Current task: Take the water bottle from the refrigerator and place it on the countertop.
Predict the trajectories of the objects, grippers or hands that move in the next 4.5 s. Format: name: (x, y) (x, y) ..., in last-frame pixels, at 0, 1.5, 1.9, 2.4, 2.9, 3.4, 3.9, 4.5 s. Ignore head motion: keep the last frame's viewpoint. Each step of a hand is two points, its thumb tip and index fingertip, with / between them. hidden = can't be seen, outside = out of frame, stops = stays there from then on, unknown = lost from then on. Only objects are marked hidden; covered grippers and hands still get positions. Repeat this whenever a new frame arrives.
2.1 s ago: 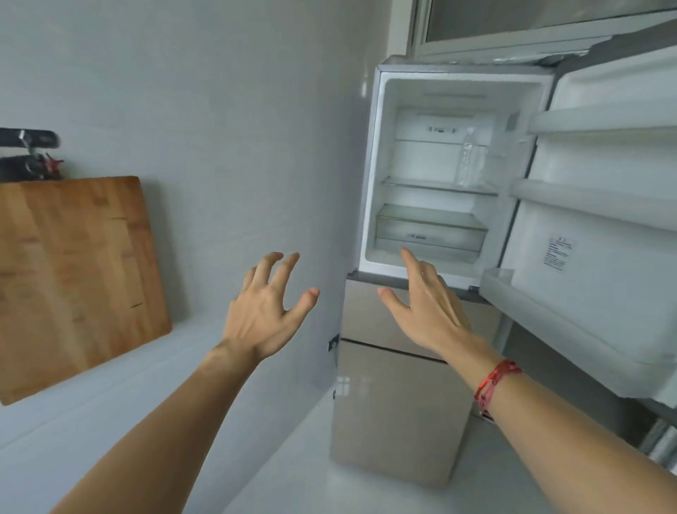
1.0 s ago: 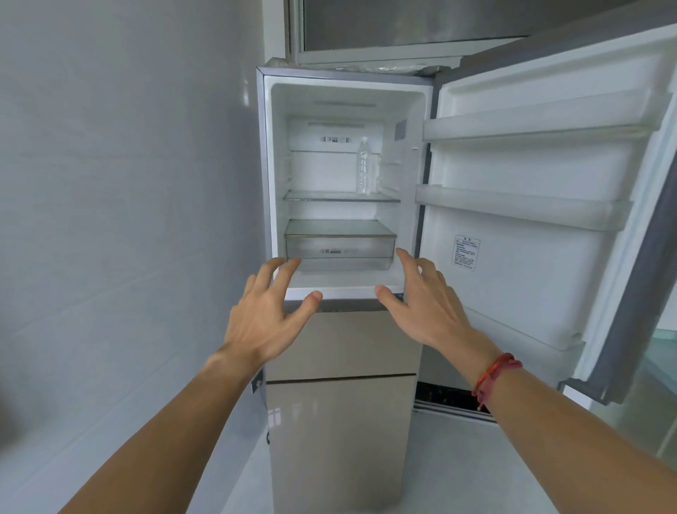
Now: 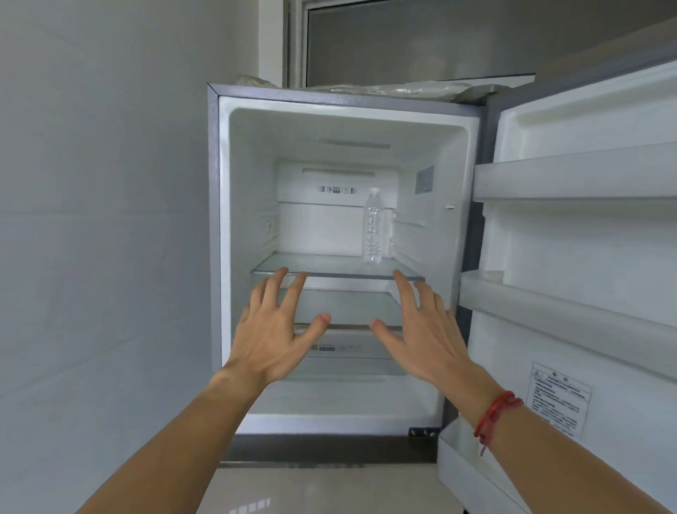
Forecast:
clear water bottle with plain white cap: (372, 227) (372, 227) (371, 225) (367, 223) (345, 223) (303, 234) (272, 261) (71, 338)
left hand: (326, 312)/(304, 271) (372, 217)/(357, 215) (383, 226)/(375, 219) (380, 225)/(373, 217) (359, 223)/(351, 214) (315, 243)/(307, 224) (283, 272)/(273, 251) (106, 354)/(74, 321)
right hand: (373, 317)/(399, 267) (366, 244)/(394, 225) (359, 245)/(380, 226) (356, 243)/(370, 226) (336, 244)/(351, 219) (300, 268)/(307, 235) (274, 291)/(281, 258) (125, 335)/(118, 300)

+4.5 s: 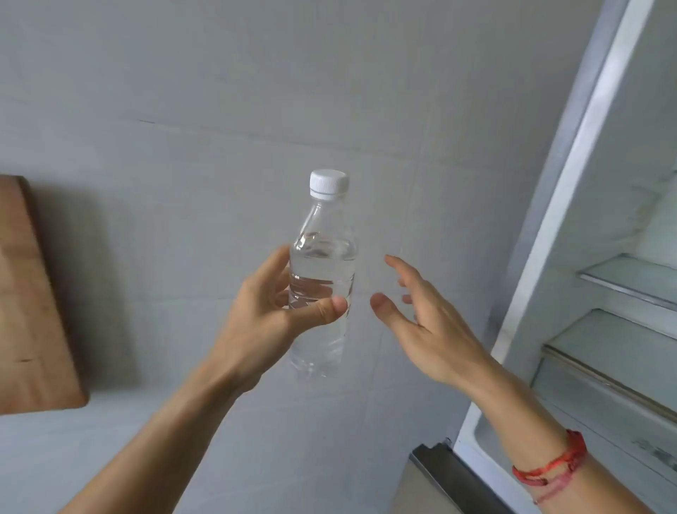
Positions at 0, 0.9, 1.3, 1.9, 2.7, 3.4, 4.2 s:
right hand: (376, 292)/(385, 250) outside unknown

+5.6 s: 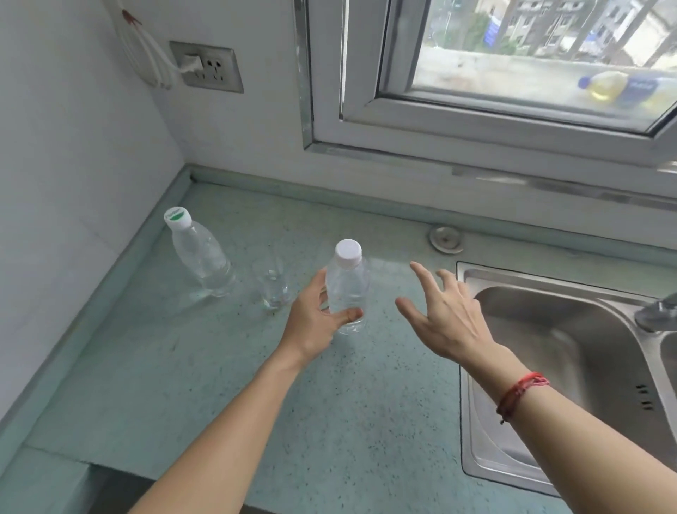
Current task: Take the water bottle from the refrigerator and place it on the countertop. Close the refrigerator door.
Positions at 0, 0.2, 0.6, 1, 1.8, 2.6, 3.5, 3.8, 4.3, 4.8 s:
clear water bottle with plain white cap: (347, 286) (348, 282) (346, 277) (348, 276) (352, 278) (358, 295) stops
left hand: (364, 311)/(345, 268) (363, 305)/(346, 262) (360, 300)/(344, 259) (362, 297)/(346, 258) (363, 302)/(349, 261) (358, 299)/(325, 254) (427, 228)/(371, 145) (505, 183)/(434, 82) outside/(618, 51) outside
right hand: (399, 295)/(414, 259) (394, 293)/(411, 258) (398, 293)/(414, 261) (398, 292)/(414, 261) (397, 294)/(411, 263) (403, 293)/(418, 258) (509, 225)/(542, 159) (664, 169)/outside outside outside

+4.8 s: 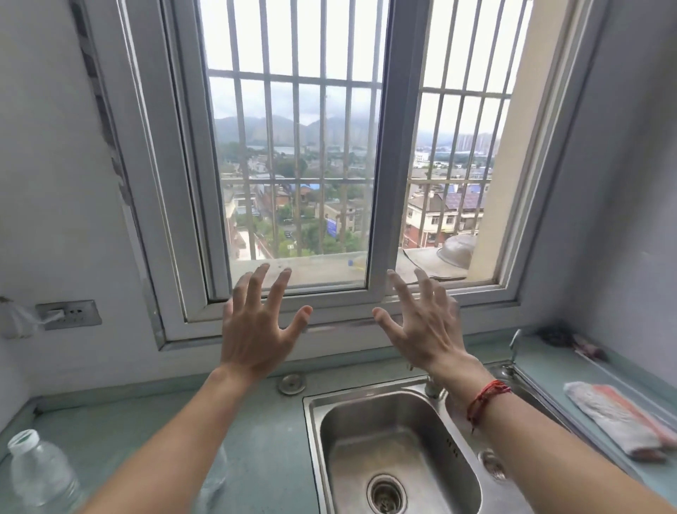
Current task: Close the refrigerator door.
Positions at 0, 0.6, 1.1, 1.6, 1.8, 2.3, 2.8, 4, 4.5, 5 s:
left hand: (309, 309)/(288, 275) (460, 361)/(442, 308) outside unknown
right hand: (378, 308)/(391, 271) (566, 385)/(599, 339) outside unknown

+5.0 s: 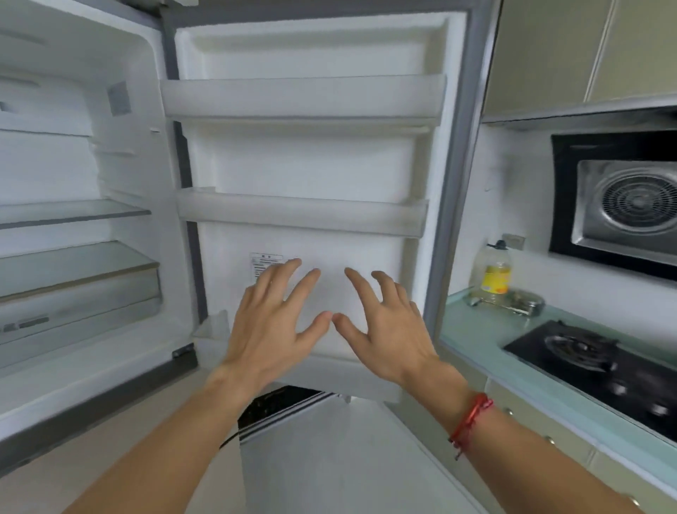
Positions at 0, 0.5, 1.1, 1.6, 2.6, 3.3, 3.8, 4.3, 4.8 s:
upper refrigerator door with white shelves: (317, 212) (317, 212) (310, 210) (310, 209) (292, 256) (194, 288) outside (48, 214) (53, 199)
left hand: (325, 310)/(313, 277) (443, 313)/(436, 277) (478, 267)/(470, 251) (459, 272)/(454, 251) (447, 332)/(435, 327) (266, 439)/(294, 372) outside outside outside
right hand: (336, 310)/(350, 263) (446, 317)/(473, 280) (439, 290)/(458, 275) (436, 287)/(448, 275) (418, 367)/(426, 344) (227, 487)/(238, 459) outside outside outside

